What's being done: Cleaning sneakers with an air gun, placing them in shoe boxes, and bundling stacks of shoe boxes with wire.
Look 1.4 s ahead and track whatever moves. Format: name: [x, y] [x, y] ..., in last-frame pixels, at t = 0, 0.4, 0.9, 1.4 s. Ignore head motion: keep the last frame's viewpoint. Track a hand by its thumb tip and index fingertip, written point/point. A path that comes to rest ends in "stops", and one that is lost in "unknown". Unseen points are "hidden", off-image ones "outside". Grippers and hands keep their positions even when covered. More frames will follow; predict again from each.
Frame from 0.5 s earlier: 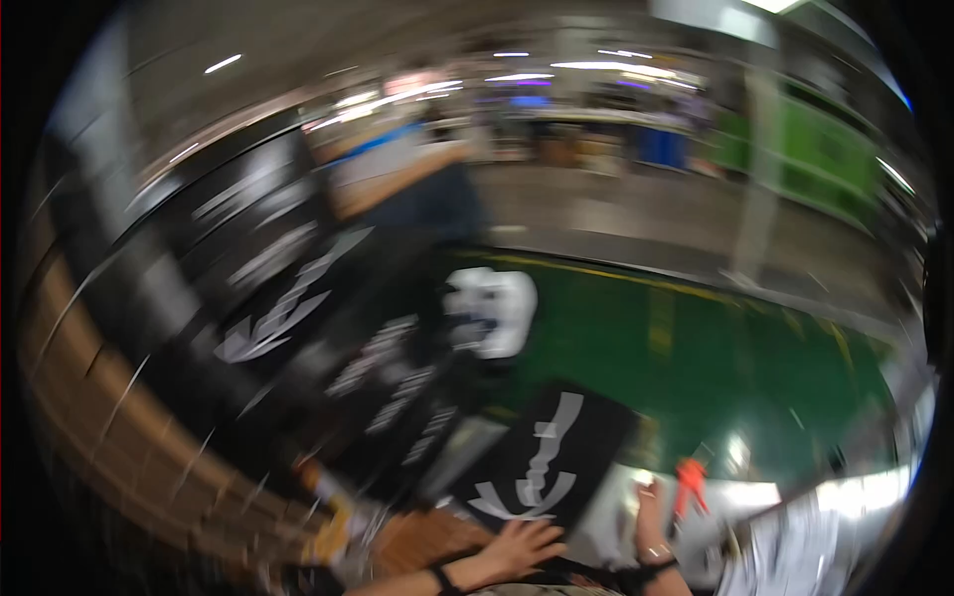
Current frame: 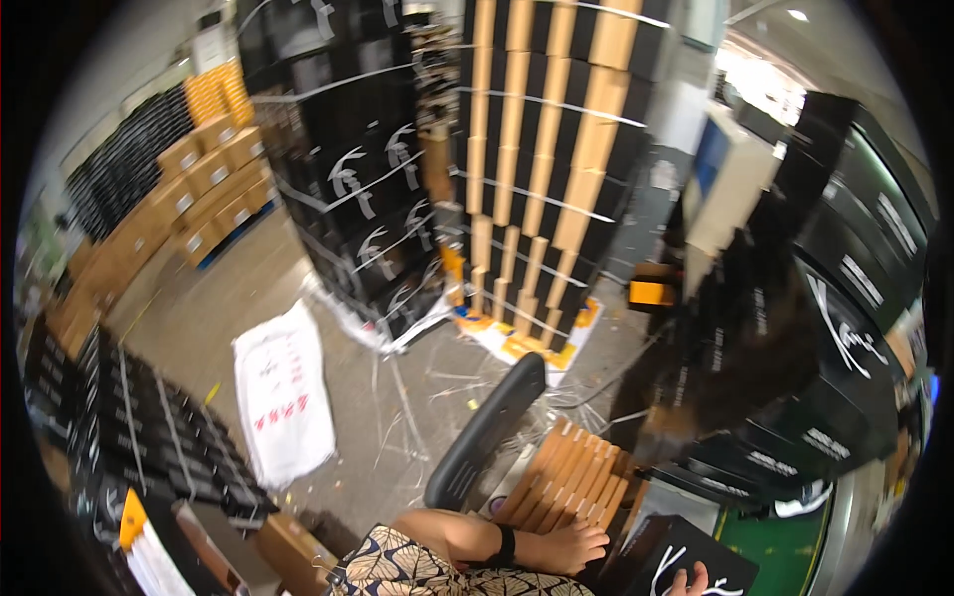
left hand: [585, 564]/[599, 554] [515, 543]/[514, 534] [463, 560]/[464, 546] [359, 500]/[360, 498]
right hand: [681, 572]/[697, 564] [611, 521]/[616, 506] [572, 526]/[574, 517] [383, 477]/[387, 459]

